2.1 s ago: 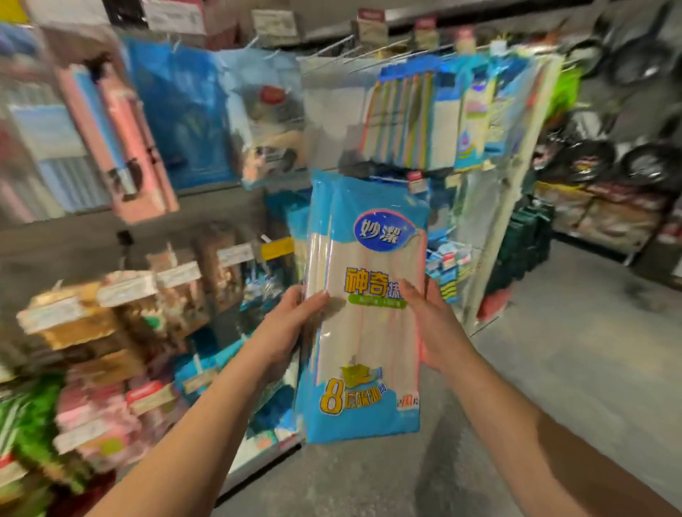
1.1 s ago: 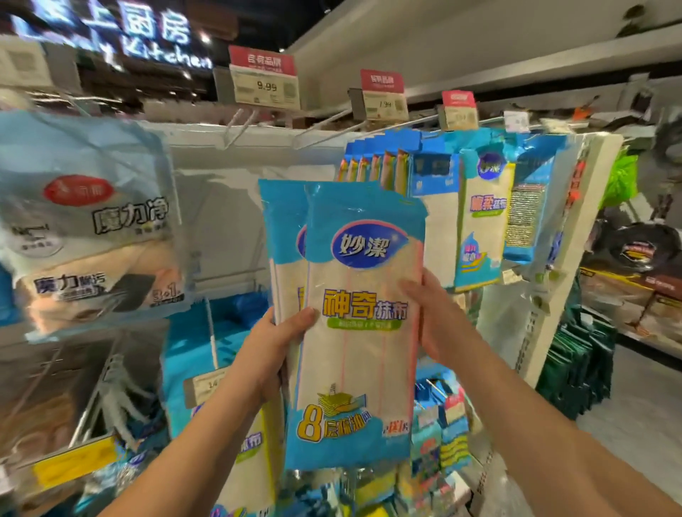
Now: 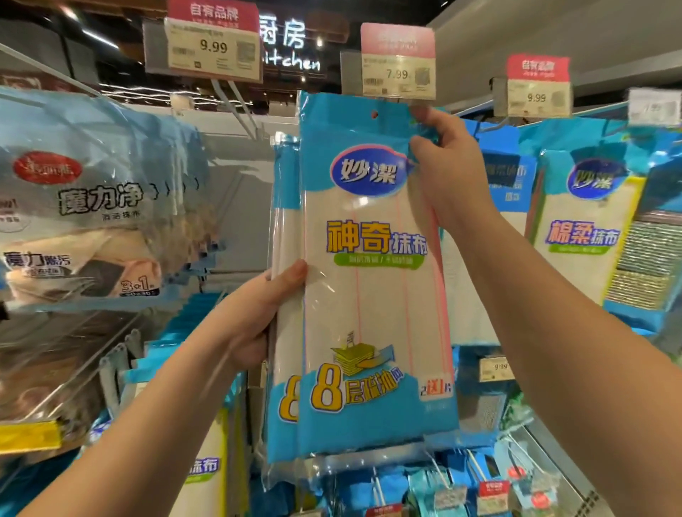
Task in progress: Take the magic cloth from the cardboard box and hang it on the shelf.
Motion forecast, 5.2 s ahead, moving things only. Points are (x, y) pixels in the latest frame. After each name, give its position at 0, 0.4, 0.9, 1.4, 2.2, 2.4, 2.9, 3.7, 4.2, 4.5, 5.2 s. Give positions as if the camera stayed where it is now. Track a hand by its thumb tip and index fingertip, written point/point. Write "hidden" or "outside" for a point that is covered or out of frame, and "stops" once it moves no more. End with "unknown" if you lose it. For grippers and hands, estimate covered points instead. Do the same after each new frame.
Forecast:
blue and white magic cloth pack: (371, 277) (382, 258) (369, 243) (345, 224) (346, 213) (344, 165) (344, 165) hidden hidden hidden hidden
blue and white magic cloth pack: (288, 320) (291, 318) (294, 301) (254, 295) (271, 315) (287, 313) (329, 289) (366, 240) (369, 258) (362, 244) (345, 225)
blue and white magic cloth pack: hidden hidden (277, 228) (185, 243) (190, 252) (210, 251) (238, 252) (288, 254) (358, 439) (288, 245) (230, 282)
left hand: (313, 276)/(338, 272) (320, 263)/(336, 265) (317, 248)/(318, 249) (235, 267)/(231, 261) (247, 289)/(248, 281) (257, 294)/(261, 284) (299, 290)/(297, 283) (323, 290)/(326, 282) (329, 295)/(334, 293) (323, 269)/(327, 272) (224, 272)/(225, 266)
right hand: (414, 143)/(409, 110) (423, 128)/(412, 102) (367, 216)/(404, 184) (337, 228)/(364, 203) (344, 212)/(373, 200) (348, 185)/(355, 176) (370, 182)/(380, 155) (397, 113)/(411, 93) (385, 128)/(403, 107) (365, 167)/(402, 136) (341, 226)/(371, 196)

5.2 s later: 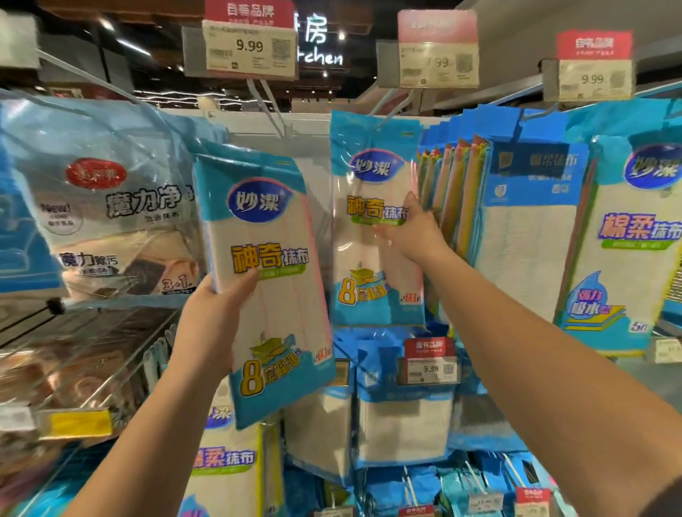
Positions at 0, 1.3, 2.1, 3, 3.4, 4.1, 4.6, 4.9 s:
blue and white magic cloth pack: (269, 282) (388, 245) (392, 240) (374, 212) stops
left hand: (259, 271)/(260, 265) (368, 269)/(369, 257) (358, 261)/(358, 258) (336, 260)/(324, 267) (179, 389)/(183, 382) unknown
right hand: (372, 223)/(403, 191) (430, 137)/(444, 104) (413, 172)/(438, 135) (385, 245)/(415, 212) (253, 377)/(269, 353) unknown

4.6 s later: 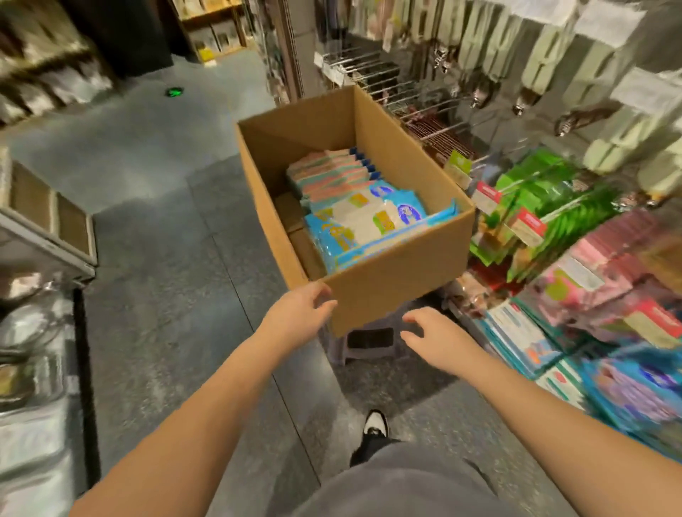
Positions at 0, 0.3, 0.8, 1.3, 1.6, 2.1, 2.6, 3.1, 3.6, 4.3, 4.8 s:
blue and white magic cloth pack: (375, 224) (375, 224) (370, 220) (374, 235) (369, 232) (356, 215) (371, 160) (529, 387) hidden hidden hidden
blue and white magic cloth pack: hidden hidden (356, 220) (356, 220) (360, 217) (360, 176) (360, 121) (528, 258) hidden hidden hidden
blue and white magic cloth pack: (350, 205) (350, 205) (350, 205) (353, 205) (356, 203) (354, 191) (357, 117) (529, 292) hidden hidden hidden
left hand: (334, 301)/(331, 295) (316, 208)/(315, 210) (328, 191)/(324, 197) (349, 197)/(339, 206) (356, 198)/(357, 212) (342, 197)/(353, 203) (342, 138)/(363, 140) (483, 368)/(533, 360) unknown
right hand: (400, 328)/(400, 313) (372, 248)/(375, 240) (345, 218)/(354, 224) (360, 226)/(384, 237) (363, 221)/(386, 238) (360, 207)/(379, 232) (379, 166)/(396, 170) (540, 428)/(564, 413) unknown

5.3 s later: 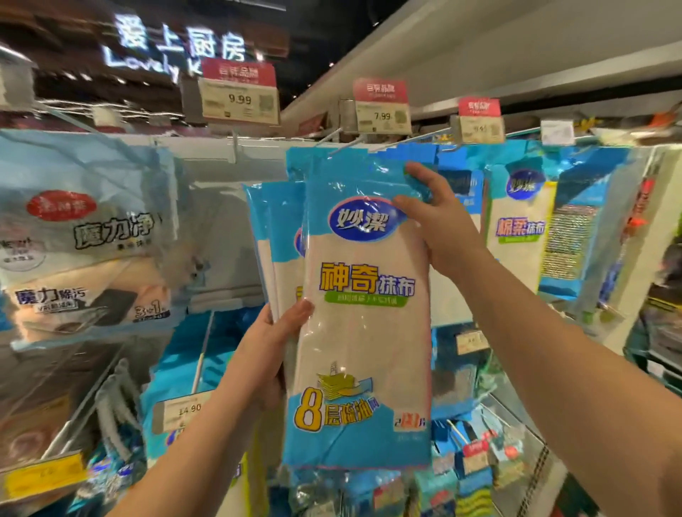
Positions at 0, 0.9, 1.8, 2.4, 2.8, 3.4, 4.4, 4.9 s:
blue and white magic cloth pack: (362, 314) (371, 265) (342, 241) (340, 234) (333, 176) hidden hidden hidden
blue and white magic cloth pack: (286, 282) (299, 236) (252, 322) (278, 330) (314, 326) (355, 300) (371, 246) (369, 255)
blue and white magic cloth pack: (265, 272) (279, 231) (182, 275) (206, 280) (247, 285) hidden (365, 402) (373, 401)
left hand: (311, 307)/(311, 295) (323, 247)/(323, 249) (230, 296)/(227, 292) (250, 321)/(249, 310) (293, 323)/(287, 313) (332, 282)/(328, 291) (339, 280)/(344, 281) (338, 277)/(348, 283)
right hand: (390, 198)/(401, 169) (376, 164)/(385, 145) (344, 238)/(372, 210) (344, 232)/(365, 213) (356, 217)/(369, 202) (371, 199)/(382, 175) (380, 154)/(382, 137) (375, 160)/(386, 144)

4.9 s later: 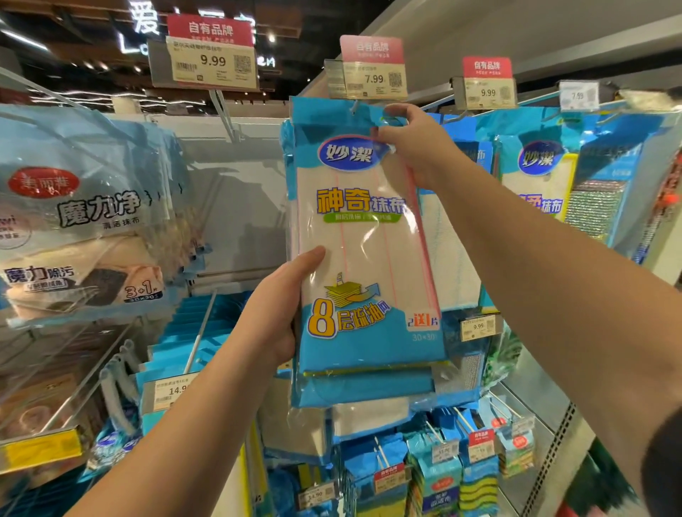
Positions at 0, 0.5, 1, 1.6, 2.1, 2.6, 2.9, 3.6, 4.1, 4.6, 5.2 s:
blue and white magic cloth pack: (362, 235) (350, 221) (338, 218) (344, 202) (324, 124) hidden hidden hidden hidden hidden hidden
blue and white magic cloth pack: (360, 388) (283, 217) (243, 281) (277, 281) (323, 263) (345, 242) (355, 225) (365, 236) (352, 227) (335, 215) (321, 218)
left hand: (325, 256)/(338, 263) (323, 236)/(318, 244) (229, 272)/(228, 273) (258, 287)/(260, 282) (308, 283)/(305, 277) (324, 263)/(322, 259) (338, 267)/(326, 258) (338, 276)/(330, 264) (329, 257)/(325, 253) (322, 253)/(314, 260) (258, 311)/(253, 310)
right hand: (370, 131)/(384, 114) (344, 218)/(378, 188) (333, 228)/(366, 196) (349, 186)/(351, 198) (379, 158)/(382, 149) (394, 141)/(388, 116) (382, 132)/(397, 103) (380, 127)/(391, 107) (361, 203)/(384, 173) (352, 255)/(374, 218) (316, 320)/(327, 299)

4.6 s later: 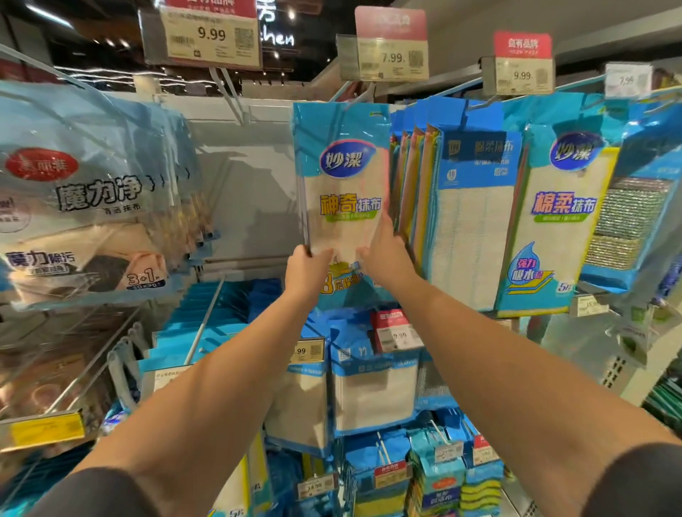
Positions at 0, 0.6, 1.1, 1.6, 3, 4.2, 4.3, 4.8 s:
blue and white magic cloth pack: (344, 208) (329, 211) hidden hidden hidden hidden hidden hidden
left hand: (329, 246)/(321, 253) (259, 306)/(255, 304) outside unknown
right hand: (360, 250)/(387, 211) (318, 318)/(331, 296) outside unknown

